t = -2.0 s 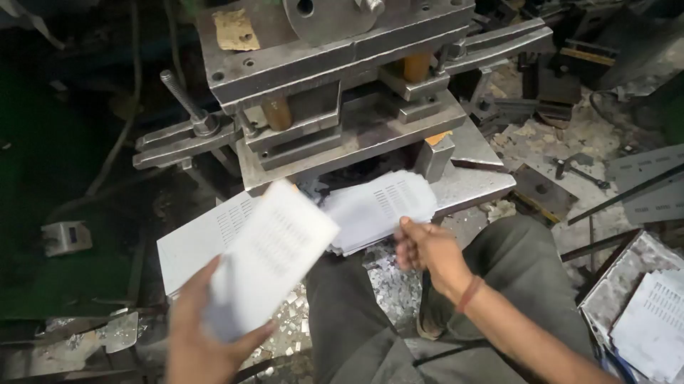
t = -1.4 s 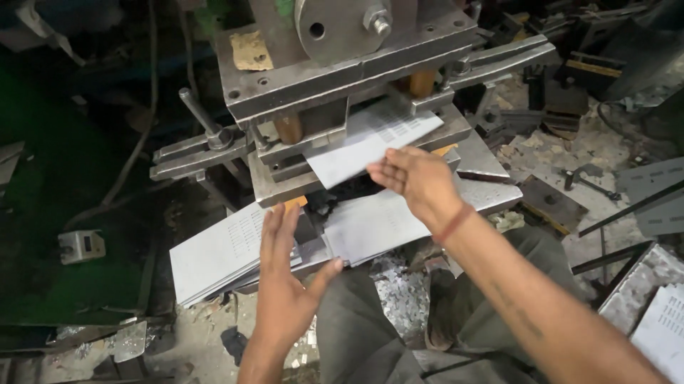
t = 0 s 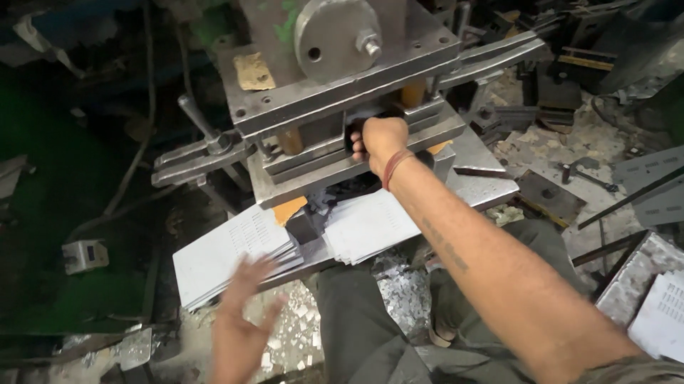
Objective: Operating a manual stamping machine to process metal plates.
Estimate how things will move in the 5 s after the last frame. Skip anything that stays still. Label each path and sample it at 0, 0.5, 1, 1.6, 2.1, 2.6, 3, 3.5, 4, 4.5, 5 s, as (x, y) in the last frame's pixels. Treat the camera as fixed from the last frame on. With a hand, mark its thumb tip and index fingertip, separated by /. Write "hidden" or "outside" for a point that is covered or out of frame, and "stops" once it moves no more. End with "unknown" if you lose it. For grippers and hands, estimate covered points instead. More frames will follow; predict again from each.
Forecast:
slotted metal plate: (363, 115) (362, 127) (365, 230) (365, 230) (365, 230) (365, 230) (365, 230) (365, 230) hidden hidden hidden
slotted metal plate: (229, 251) (235, 251) (250, 253) (364, 181) (368, 115) (362, 109) (356, 112) (361, 115) (384, 199) (379, 211) (373, 224)
slotted metal plate: hidden hidden hidden (228, 254) (228, 254) (228, 254) (228, 254) (228, 251) (220, 269) (373, 203) (357, 115)
left hand: (290, 302)/(279, 266) (220, 297)/(209, 232) (245, 322)/(220, 247) (335, 286)/(290, 234) (332, 325)/(302, 273) (330, 336)/(309, 288) (295, 316)/(287, 277) (220, 296)/(209, 230) (234, 333)/(188, 260) (374, 273)/(315, 190) (341, 302)/(301, 246)
right hand: (372, 133)/(358, 130) (376, 124)/(370, 136) (399, 255)/(402, 269) (399, 194)/(390, 198) (383, 132)/(369, 129) (377, 122)/(364, 122) (368, 126)/(355, 125) (377, 119)/(361, 127) (420, 220)/(408, 221) (400, 226)/(386, 219) (378, 130)/(367, 121)

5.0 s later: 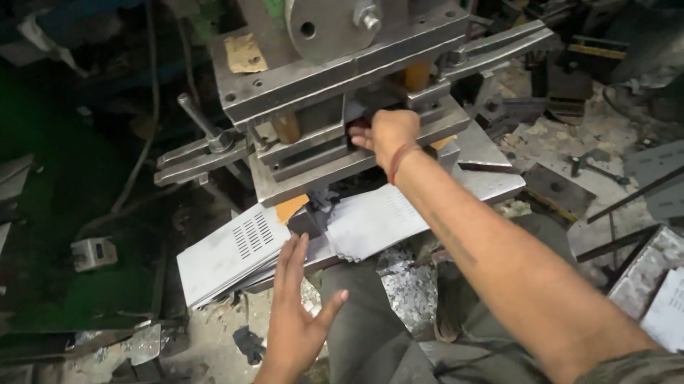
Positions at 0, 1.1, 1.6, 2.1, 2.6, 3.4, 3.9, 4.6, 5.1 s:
slotted metal plate: (361, 109) (369, 104) (383, 212) (378, 218) stops
slotted metal plate: (231, 254) (243, 239) (237, 241) (232, 245) (231, 238) (234, 243) (232, 238) (341, 246) (370, 113)
left hand: (345, 295)/(305, 239) (221, 297)/(212, 225) (219, 293)/(208, 229) (224, 277)/(209, 225) (241, 276)/(217, 208) (237, 283)/(208, 215) (239, 283)/(202, 215) (290, 270)/(273, 235) (312, 307)/(300, 275)
right hand: (382, 123)/(371, 115) (383, 111)/(370, 117) (415, 220)/(416, 236) (382, 267)/(386, 276) (386, 280)/(383, 285) (349, 337)/(345, 336) (352, 337)/(349, 336) (364, 267)/(355, 266) (384, 124)/(375, 125)

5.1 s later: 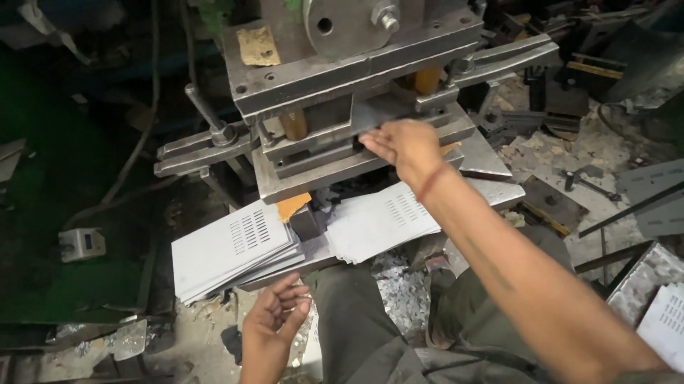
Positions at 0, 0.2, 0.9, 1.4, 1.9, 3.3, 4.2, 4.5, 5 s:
slotted metal plate: (374, 115) (374, 106) (371, 105) (368, 104) (364, 113) hidden (375, 225) stops
slotted metal plate: (230, 247) (230, 247) (230, 247) (230, 247) (235, 248) (385, 184) (379, 109) (364, 103) (369, 105)
left hand: (309, 310)/(298, 277) (311, 314)/(302, 285) (328, 330)/(320, 301) (327, 321)/(319, 294) (230, 285)/(206, 217) (269, 266)/(252, 234) (300, 318)/(292, 289) (300, 321)/(292, 294) (306, 328)/(299, 301)
right hand: (387, 126)/(378, 127) (388, 125)/(374, 123) (381, 123)/(366, 121) (374, 127)/(363, 125) (374, 124)/(361, 120) (408, 209)/(400, 211) (386, 128)/(371, 117) (377, 123)/(360, 123) (378, 125)/(364, 123)

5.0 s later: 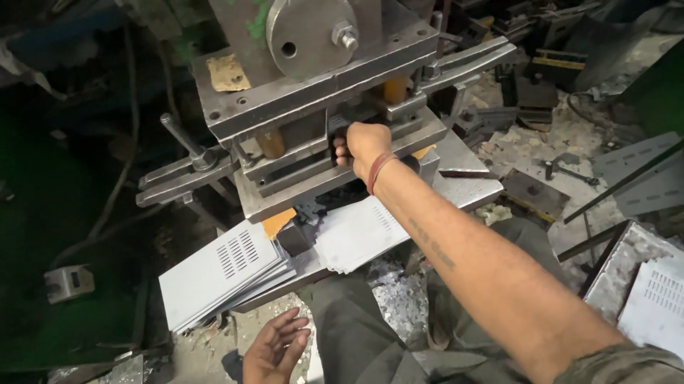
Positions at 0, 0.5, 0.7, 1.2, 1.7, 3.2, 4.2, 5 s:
slotted metal plate: (344, 117) (344, 124) (345, 123) (369, 212) (363, 223) stops
slotted metal plate: (218, 273) (218, 273) (227, 261) (221, 259) (225, 270) (211, 275) (222, 265) (210, 268)
left hand: (304, 342)/(296, 315) (223, 295)/(213, 271) (218, 307)/(194, 248) (215, 312)/(185, 249) (208, 316)/(201, 258) (186, 326)/(150, 287) (227, 312)/(183, 250) (239, 282)/(213, 233)
right hand: (355, 135)/(341, 135) (351, 138)/(338, 139) (360, 129)/(344, 133) (400, 225)/(399, 232) (391, 271)/(392, 283) (384, 291)/(380, 301) (403, 289)/(400, 294) (405, 294)/(401, 300)

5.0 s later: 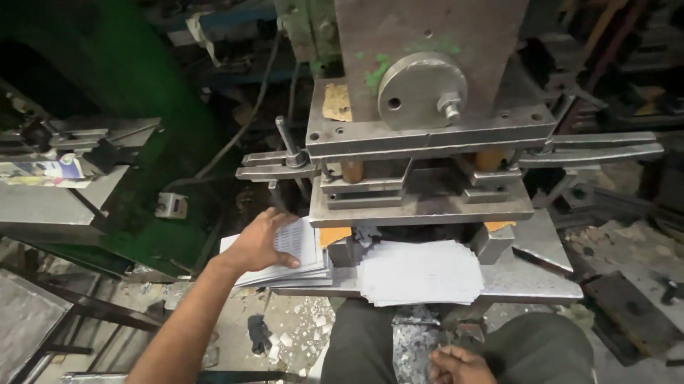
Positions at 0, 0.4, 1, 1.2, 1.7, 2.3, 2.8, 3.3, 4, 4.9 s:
slotted metal plate: (280, 250) (261, 249) (355, 287) (427, 240) (429, 177) (451, 167) (450, 164) (433, 168) (420, 201) (407, 276)
slotted metal plate: hidden hidden (269, 253) (269, 253) (269, 253) (269, 253) (269, 253) (269, 253) (238, 264) (424, 220)
left hand: (295, 270)/(292, 219) (296, 269)/(290, 217) (320, 257)/(310, 223) (317, 287)/(314, 259) (341, 341)/(339, 312) (337, 354)/(338, 326) (343, 363)/(345, 336) (318, 326)/(320, 316) (194, 284)/(189, 282) (389, 228)/(381, 220)
right hand: (437, 354)/(431, 358) (432, 357)/(429, 361) (381, 309)/(375, 307) (455, 263)/(443, 254) (448, 183)/(442, 178) (461, 184)/(450, 173) (457, 179)/(444, 175) (444, 184)/(431, 178) (446, 218)/(434, 222) (462, 240)/(449, 245)

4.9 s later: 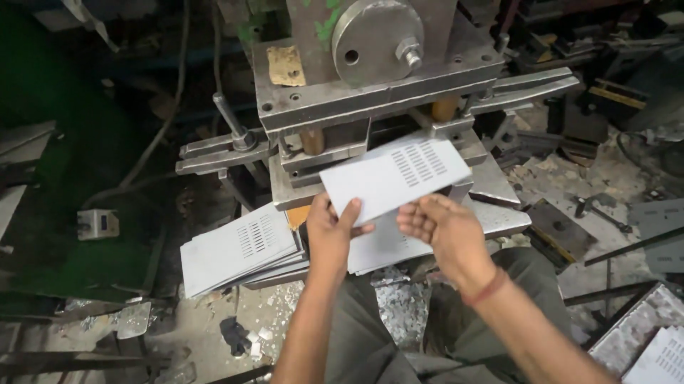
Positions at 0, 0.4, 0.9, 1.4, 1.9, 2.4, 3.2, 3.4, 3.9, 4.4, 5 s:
slotted metal plate: (394, 179) (394, 139) (387, 125) (387, 128) (384, 134) (386, 175) (388, 228) (388, 240) stops
slotted metal plate: (237, 249) (237, 249) (237, 249) (237, 249) (251, 237) (240, 238) (387, 210) (401, 157) (385, 127) (394, 127) (386, 132)
left hand: (353, 197)/(343, 192) (348, 203)/(355, 191) (359, 294)/(362, 277) (352, 302)/(353, 278) (244, 279)/(230, 217) (230, 265)/(210, 220) (307, 257)/(294, 223) (315, 269)/(305, 239) (322, 307)/(315, 276) (321, 312)/(319, 283) (252, 273)/(229, 213)
right hand: (425, 195)/(413, 202) (407, 150)/(398, 155) (401, 144)/(392, 141) (399, 147)/(386, 142) (402, 140)/(387, 141) (415, 189)/(406, 195) (419, 229)/(409, 229) (426, 170)/(415, 171) (399, 146)/(390, 140) (406, 145)/(395, 141) (397, 150)/(383, 147)

